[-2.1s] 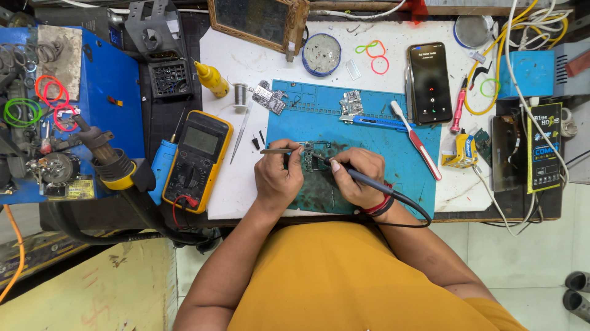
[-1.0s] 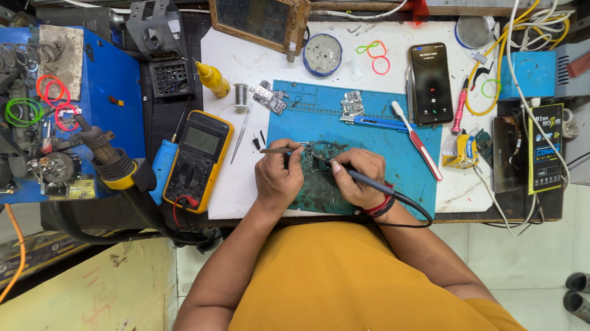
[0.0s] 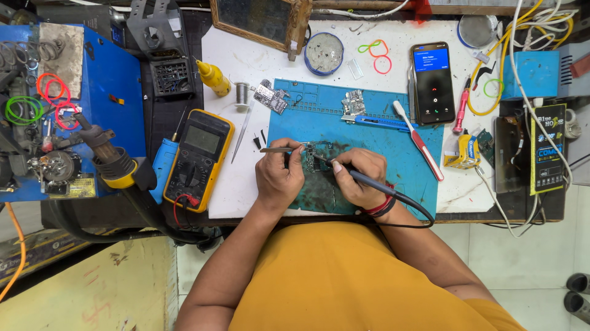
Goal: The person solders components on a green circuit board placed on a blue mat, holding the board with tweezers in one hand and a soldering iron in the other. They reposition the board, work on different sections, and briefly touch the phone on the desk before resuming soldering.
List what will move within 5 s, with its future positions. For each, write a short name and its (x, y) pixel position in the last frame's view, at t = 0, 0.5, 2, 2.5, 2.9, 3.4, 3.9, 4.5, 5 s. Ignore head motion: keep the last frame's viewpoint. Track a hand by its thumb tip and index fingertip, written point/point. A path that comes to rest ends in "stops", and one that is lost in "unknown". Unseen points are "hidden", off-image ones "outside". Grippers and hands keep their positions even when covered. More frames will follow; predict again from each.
gray soldering iron: (363, 178) (364, 178) (417, 178) (441, 136) (454, 163) (374, 176) (365, 177) stops
right hand: (336, 163)/(337, 163) (336, 162)/(338, 163) (403, 143)/(401, 132) (421, 124)/(440, 112) (435, 160)/(462, 143) (347, 159)/(346, 159) (336, 160)/(337, 163) stops

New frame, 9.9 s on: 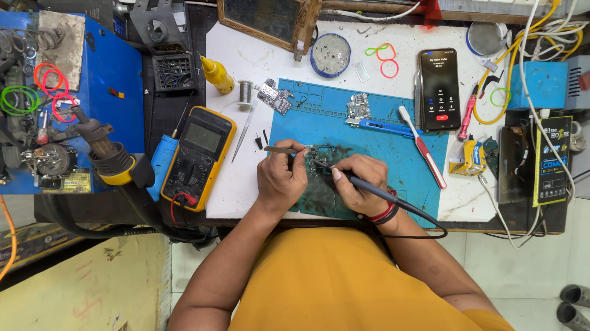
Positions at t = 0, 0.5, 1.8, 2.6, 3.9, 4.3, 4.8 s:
gray soldering iron: (364, 185) (361, 186) (331, 164) (356, 171) (361, 180) stops
metal tweezers: (284, 150) (285, 150) (262, 151) (276, 145) stops
green circuit board: (317, 160) (317, 159) (317, 160) (317, 150) stops
left hand: (305, 150)/(298, 148) (305, 148)/(298, 148) (282, 146)/(272, 141) (297, 143)/(291, 142) stops
right hand: (335, 170)/(338, 169) (333, 171)/(336, 170) (330, 156)/(323, 140) (337, 160)/(344, 147) (333, 163)/(334, 161) stops

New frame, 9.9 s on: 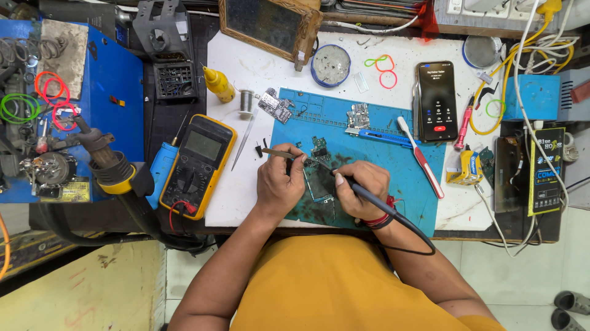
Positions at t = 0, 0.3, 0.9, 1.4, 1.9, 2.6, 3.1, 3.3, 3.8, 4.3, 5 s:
gray soldering iron: (364, 192) (366, 192) (330, 172) (362, 185) stops
metal tweezers: (283, 154) (283, 154) (265, 155) (274, 153) stops
left hand: (304, 155)/(297, 153) (303, 155)/(297, 152) (287, 152)/(280, 148) (297, 151)/(289, 150) (299, 151)/(295, 150) stops
right hand: (340, 174)/(340, 173) (342, 172)/(342, 171) (308, 177)/(320, 138) (335, 172)/(343, 158) (337, 172)/(339, 169) stops

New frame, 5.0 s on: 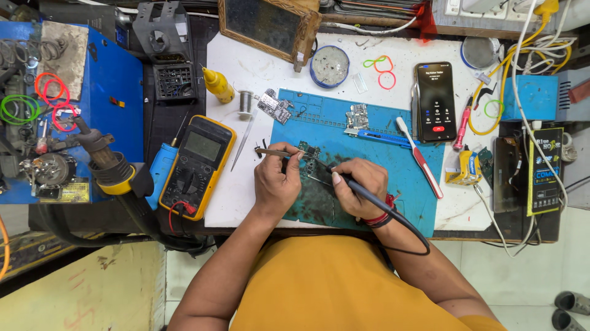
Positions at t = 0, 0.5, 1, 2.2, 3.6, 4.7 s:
gray soldering iron: (360, 189) (445, 163) (454, 167) (363, 189) stops
right hand: (336, 173)/(337, 170) (417, 145)/(452, 128) (429, 147)/(463, 135) (337, 173)/(338, 172) stops

